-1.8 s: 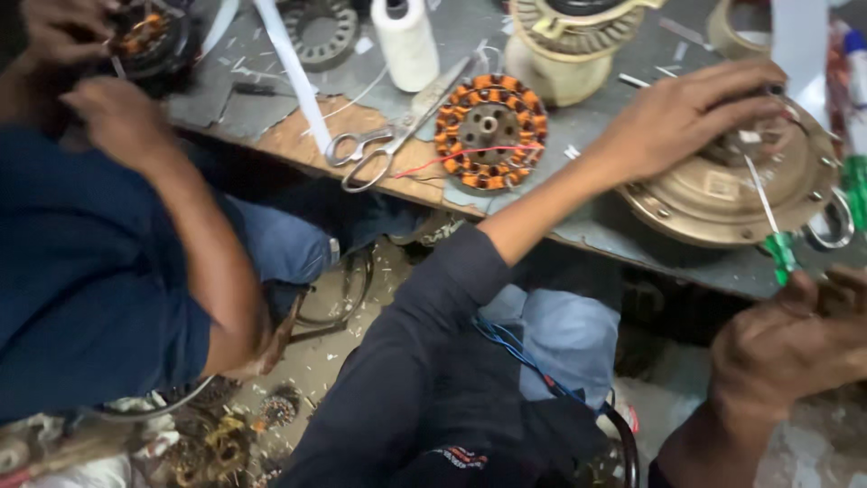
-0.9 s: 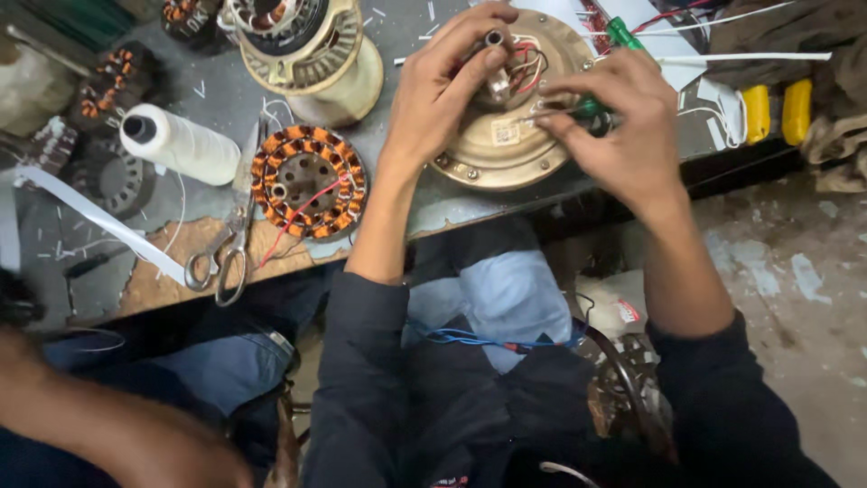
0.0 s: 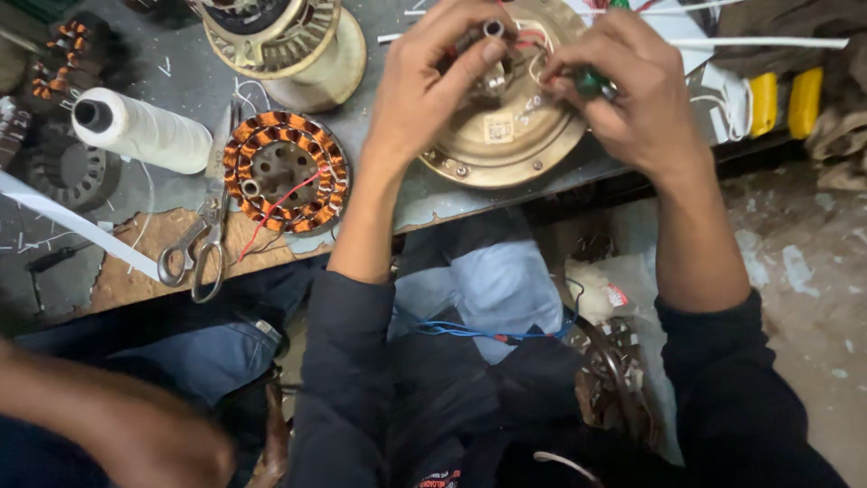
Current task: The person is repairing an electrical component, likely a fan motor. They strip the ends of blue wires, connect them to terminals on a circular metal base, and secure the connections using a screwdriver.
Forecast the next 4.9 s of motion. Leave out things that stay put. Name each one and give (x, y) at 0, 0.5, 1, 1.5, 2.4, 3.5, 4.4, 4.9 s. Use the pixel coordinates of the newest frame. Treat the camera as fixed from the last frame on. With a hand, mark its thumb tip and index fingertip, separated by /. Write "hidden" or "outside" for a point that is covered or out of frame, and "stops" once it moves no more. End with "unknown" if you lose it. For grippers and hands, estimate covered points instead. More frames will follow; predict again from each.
green-handled screwdriver: (591, 84) (612, 150) (638, 166) (650, 163) (669, 127) (706, 219) (609, 185) (603, 187)
round beige fan motor: (501, 95) (494, 77) stops
red and white motor leads: (536, 61) (537, 86) (542, 87) (539, 89) (529, 88) (518, 91) (523, 98) (527, 99)
left hand: (495, 51)/(495, 22) (496, 123)/(486, 88) (556, 149)/(556, 113) (541, 149)/(549, 117) (527, 136)/(536, 110) (507, 97)/(485, 66) (508, 139)/(477, 98) (500, 138)/(495, 118)
right hand: (566, 84)/(564, 67) (557, 138)/(571, 106) (567, 138)/(592, 112) (577, 134)/(603, 105) (651, 43)/(670, 36) (675, 147)/(690, 143) (560, 140)/(573, 117) (559, 144)/(572, 120)

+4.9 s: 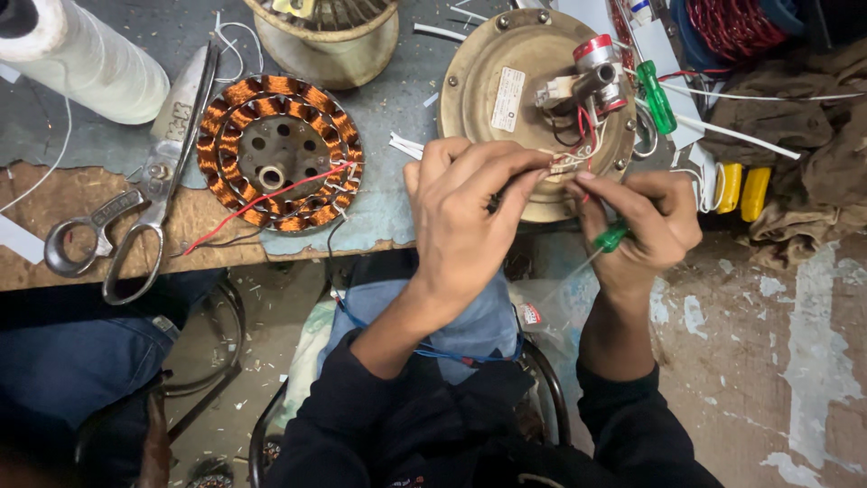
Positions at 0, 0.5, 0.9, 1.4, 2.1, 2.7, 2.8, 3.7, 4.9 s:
green-handled screwdriver: (608, 241) (631, 237) (588, 248) (639, 236) (640, 232) (641, 223) (654, 224) (733, 224) (715, 171)
red and white motor leads: (580, 149) (582, 146) (588, 145) (588, 146) (586, 144) (600, 133) (602, 134) (605, 124) (586, 146)
left hand: (535, 178)/(538, 157) (539, 173)/(539, 153) (553, 177)/(560, 160) (550, 169)/(562, 146) (559, 162)/(559, 116) (574, 167)/(575, 130) (578, 176)/(583, 130) (583, 175)/(601, 138) (524, 159)/(524, 126)
right hand: (569, 189)/(596, 174) (588, 173)/(616, 165) (553, 190)/(572, 178) (588, 171)/(613, 154) (605, 154)/(624, 154) (591, 151)/(613, 147) (600, 150)/(620, 147) (662, 153)/(668, 151) (677, 170)/(717, 147)

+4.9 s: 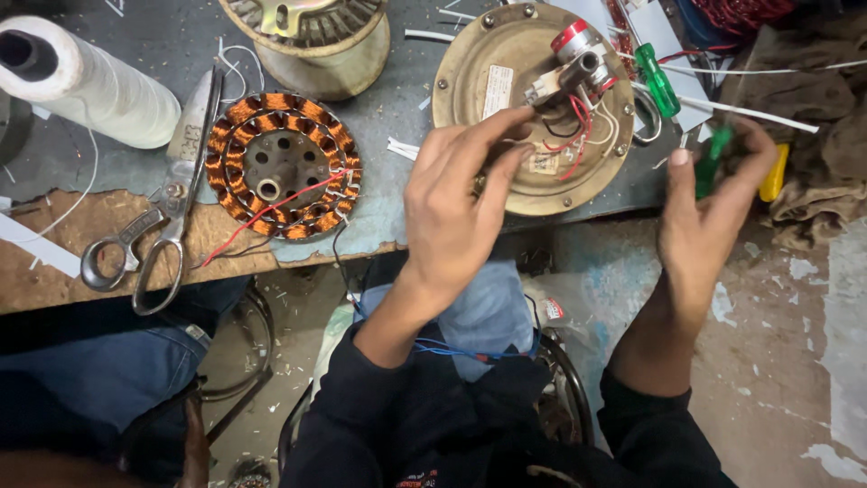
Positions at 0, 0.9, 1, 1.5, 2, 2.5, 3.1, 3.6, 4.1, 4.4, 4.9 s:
green-handled screwdriver: (713, 152) (702, 100) stops
large metal scissors: (643, 106) (643, 106) (645, 106) (654, 104) (704, 105) (642, 238) (618, 200) (614, 200) (627, 200) (704, 206) (673, 216)
red and white motor leads: (580, 136) (580, 136) (578, 137) (579, 136) (573, 130) (589, 130) (597, 128) (592, 126) (591, 123) (594, 124) (581, 126)
left hand: (519, 153)/(515, 120) (528, 166)/(515, 130) (533, 163)/(525, 131) (533, 167)/(535, 146) (528, 161)/(534, 132) (549, 167)/(576, 143) (568, 188)/(591, 167) (567, 190)/(589, 170) (575, 181)/(596, 157) (580, 170)/(594, 147) (545, 144)/(548, 130)
right hand: (685, 153)/(727, 126) (632, 139)/(645, 112) (619, 151)/(630, 112) (615, 135)/(630, 57) (657, 162)/(704, 91) (580, 273)/(652, 205) (555, 241)/(643, 172) (578, 221)/(644, 180) (592, 219)/(668, 174) (611, 211)/(723, 175) (573, 172)/(699, 138)

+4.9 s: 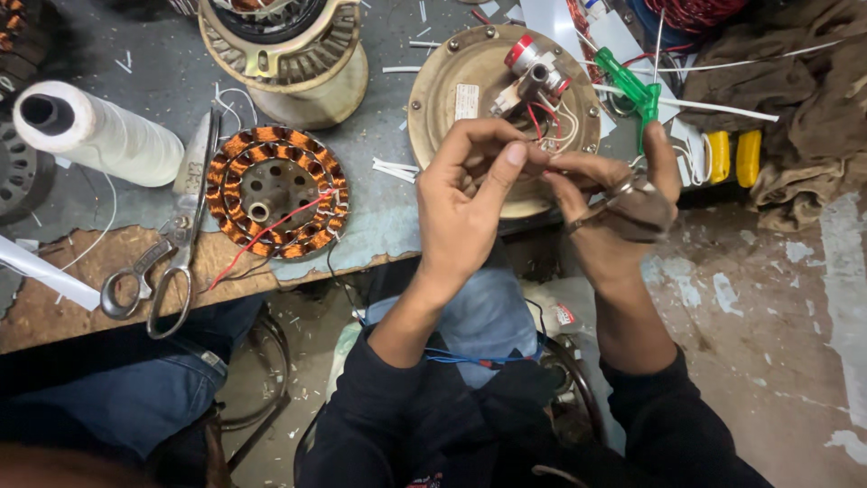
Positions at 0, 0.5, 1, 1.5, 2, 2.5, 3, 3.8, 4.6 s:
large metal scissors: (641, 206) (704, 183) (609, 208) (603, 199) (623, 201) (671, 201) (634, 215) (647, 201) (606, 205)
red and white motor leads: (550, 130) (556, 124) (559, 126) (556, 131) (554, 131) (550, 132) (559, 123) (550, 127) (556, 112)
left hand: (515, 150)/(517, 137) (566, 169)/(581, 143) (562, 176)/(589, 154) (554, 188)/(570, 163) (563, 183)/(580, 156) (499, 147)/(495, 121) (545, 144)/(544, 121) (537, 132)/(526, 92) (556, 155)/(575, 115)
right hand: (553, 175)/(663, 132) (605, 173)/(728, 136) (550, 270)/(625, 183) (567, 225)/(629, 176) (580, 229)/(656, 178) (609, 246)/(668, 178) (576, 257)/(639, 190) (579, 245)/(650, 178) (550, 249)/(625, 171)

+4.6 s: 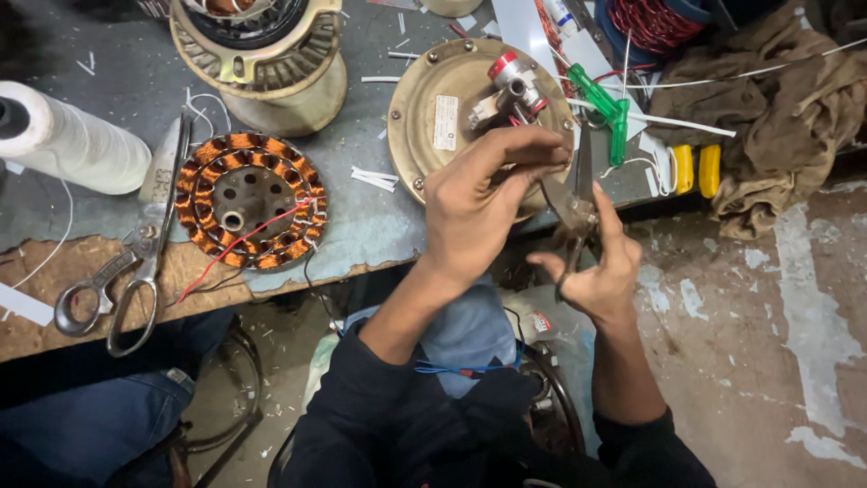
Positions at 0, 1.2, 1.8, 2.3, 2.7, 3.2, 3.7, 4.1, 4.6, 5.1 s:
large metal scissors: (580, 214) (578, 194) (578, 185) (611, 179) (612, 134) (577, 112) (578, 161) stops
red and white motor leads: (531, 125) (536, 131) (528, 130) (545, 133) (535, 138) (522, 144) (510, 150) (514, 151) hidden hidden
left hand: (532, 166)/(549, 128) (520, 163)/(537, 115) (526, 157)/(520, 106) (538, 149)/(523, 107) (546, 142)/(534, 95) (544, 129)/(540, 76) (456, 170)/(452, 134) (467, 156)/(464, 136) (426, 187)/(396, 159) (368, 297)/(369, 294)
right hand: (526, 257)/(597, 182) (558, 218)/(606, 167) (562, 218)/(611, 161) (546, 227)/(619, 154) (568, 184)/(627, 129) (565, 165)/(591, 103) (517, 186)/(541, 163) (536, 182)/(555, 170) (622, 321)/(624, 311) (469, 413)/(469, 375)

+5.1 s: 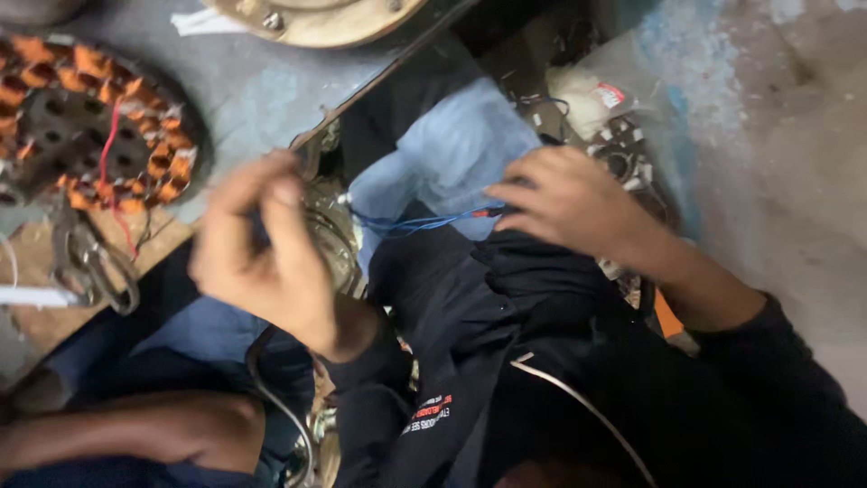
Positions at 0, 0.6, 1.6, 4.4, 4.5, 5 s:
thin blue wire: (440, 221) (405, 257) (385, 355) (470, 409) (490, 403) (483, 351)
left hand: (283, 168)/(283, 163) (324, 232)/(335, 215) (363, 295)/(382, 250) (414, 214)/(427, 217) (435, 211)/(453, 210) (406, 172)/(426, 150)
right hand: (509, 233)/(499, 194) (526, 189)/(519, 175) (490, 259)/(463, 237) outside (701, 151)/(717, 126) (554, 112)/(556, 100)

